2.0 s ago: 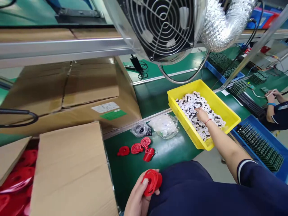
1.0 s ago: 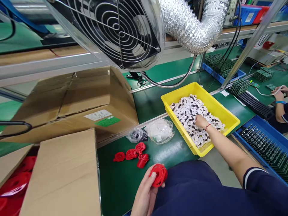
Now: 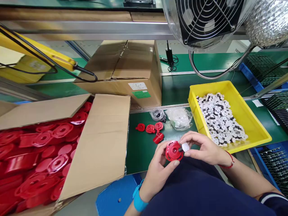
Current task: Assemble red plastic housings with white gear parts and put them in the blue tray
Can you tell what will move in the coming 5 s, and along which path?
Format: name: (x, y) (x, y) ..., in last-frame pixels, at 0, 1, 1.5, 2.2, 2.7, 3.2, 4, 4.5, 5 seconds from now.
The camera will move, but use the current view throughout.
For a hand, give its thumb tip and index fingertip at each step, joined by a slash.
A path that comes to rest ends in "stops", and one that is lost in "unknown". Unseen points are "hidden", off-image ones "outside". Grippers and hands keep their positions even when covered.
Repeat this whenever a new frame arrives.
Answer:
red cylindrical housing: (174, 152) (174, 156) (173, 151) (158, 158) outside outside (108, 158) (114, 149) (104, 147)
white gear part: (185, 147) (184, 151) (173, 149) (157, 156) (112, 215) outside (107, 155) (113, 146) (103, 143)
red cover with spout: (141, 127) (141, 127) (141, 127) (141, 127) (141, 127) (145, 128) (136, 148) (133, 150) (138, 146)
left hand: (177, 161)/(173, 143) (181, 162)/(178, 149) (175, 158)/(169, 142) (158, 163)/(157, 153) outside/(117, 202) outside (121, 159)/(114, 147) (126, 149)/(118, 141) (112, 149)/(113, 141)
right hand: (185, 156)/(181, 145) (184, 159)/(177, 151) (185, 161)/(176, 147) (176, 147)/(173, 145) (140, 125)/(142, 124) (143, 125)/(146, 125) (138, 143)/(147, 142) (141, 144)/(144, 149) (141, 140)/(138, 146)

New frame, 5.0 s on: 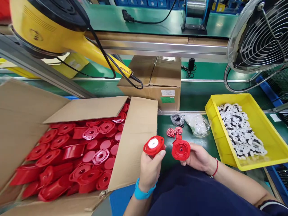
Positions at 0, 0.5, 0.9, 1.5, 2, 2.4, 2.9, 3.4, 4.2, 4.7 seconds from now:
red cylindrical housing: (154, 146) (168, 143) (169, 142) (168, 141) (173, 148) (171, 151) (172, 151) (173, 151) (176, 165) (180, 162)
white gear part: (153, 143) (169, 141) (170, 139) (169, 137) (178, 144) hidden hidden hidden hidden hidden
red cover with spout: (181, 149) (190, 142) (189, 141) (190, 141) (186, 140) (183, 145) (183, 146) (184, 146) (182, 163) (183, 161)
left hand: (163, 150)/(158, 142) (162, 142)/(170, 141) (165, 147)/(171, 141) (162, 140)/(171, 141) (169, 152)/(172, 142) (172, 155)/(170, 144) (172, 156)/(170, 144) (174, 157)/(170, 145) (185, 173)/(181, 164) (183, 162)/(182, 161)
right hand: (185, 144)/(180, 149) (195, 138)/(187, 139) (195, 137)/(188, 139) (196, 135)/(189, 139) (189, 145)/(186, 137) (185, 153)/(184, 140) (185, 154)/(184, 140) (185, 154)/(183, 140) (184, 178)/(181, 159) (179, 165)/(184, 157)

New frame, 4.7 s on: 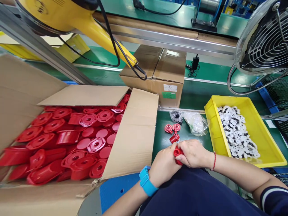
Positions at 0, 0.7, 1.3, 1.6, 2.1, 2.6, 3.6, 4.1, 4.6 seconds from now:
red cylindrical housing: (177, 156) (174, 143) (169, 153) (170, 153) (169, 158) (169, 158) (162, 154) (179, 172) (186, 176)
red cover with spout: (180, 155) (177, 143) (179, 154) (179, 156) (175, 161) (174, 164) (167, 156) (183, 176) (191, 182)
left hand: (179, 157)/(179, 156) (174, 144)/(175, 143) (169, 154)/(172, 141) (173, 156)/(171, 142) (172, 157)/(171, 142) (169, 157)/(169, 145) (168, 154)/(160, 139) (185, 177)/(187, 156) (184, 173)/(192, 160)
right hand: (176, 158)/(181, 152) (173, 144)/(178, 141) (178, 170)/(180, 148) (181, 168)/(182, 156) (180, 168)/(181, 154) (181, 168)/(181, 158) (196, 143)/(195, 135) (199, 150)/(196, 136) (195, 152)/(195, 139)

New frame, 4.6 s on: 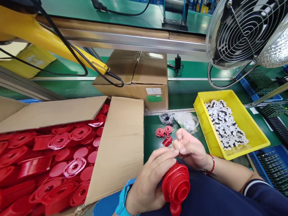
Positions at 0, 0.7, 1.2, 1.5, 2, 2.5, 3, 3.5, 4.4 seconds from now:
red cylindrical housing: (173, 181) (172, 179) (155, 168) (153, 167) (153, 168) (150, 162) (150, 152) (168, 168) (171, 161)
red cover with spout: (179, 186) (177, 184) (139, 171) (138, 168) (137, 168) (136, 156) (150, 140) (169, 152) (173, 157)
left hand: (173, 178)/(177, 163) (175, 179)/(176, 162) (150, 187)/(159, 154) (148, 186)/(158, 154) (143, 188)/(154, 154) (140, 173)/(156, 149) (142, 149)/(163, 148) (169, 166)/(173, 172) (176, 163)/(172, 151)
right hand: (180, 154)/(181, 140) (180, 153)/(181, 140) (173, 148)/(166, 146) (172, 147)/(166, 146) (173, 150)/(169, 152) (176, 138)/(172, 142) (171, 143)/(166, 135) (167, 160)/(157, 149) (173, 162)/(165, 154)

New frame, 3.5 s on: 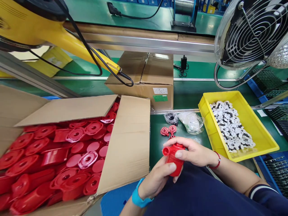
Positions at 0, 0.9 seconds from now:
red cover with spout: (176, 150) (178, 156)
left hand: (175, 163)/(179, 169) (181, 161)/(176, 150)
right hand: (175, 156)/(164, 146) (177, 161)/(170, 153)

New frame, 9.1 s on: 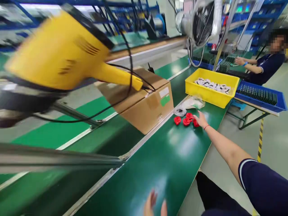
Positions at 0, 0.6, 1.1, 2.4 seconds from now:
red cover with spout: (177, 120) (166, 143) (112, 208) (113, 200)
red cover with spout: (187, 121) (166, 136) (119, 188) (93, 206)
red cover with spout: (196, 122) (169, 140) (138, 197) (138, 197)
small clear bag of black parts: (180, 111) (180, 111) (180, 111) (152, 154)
clear bag of white parts: (194, 103) (194, 103) (194, 103) (161, 133)
left hand: (165, 194)/(155, 179) (168, 144)/(164, 139) (119, 197)/(100, 207) (131, 180)/(125, 177)
right hand: (195, 117)/(198, 113) (168, 142)/(163, 133) (154, 146)/(154, 135) (159, 146)/(156, 138)

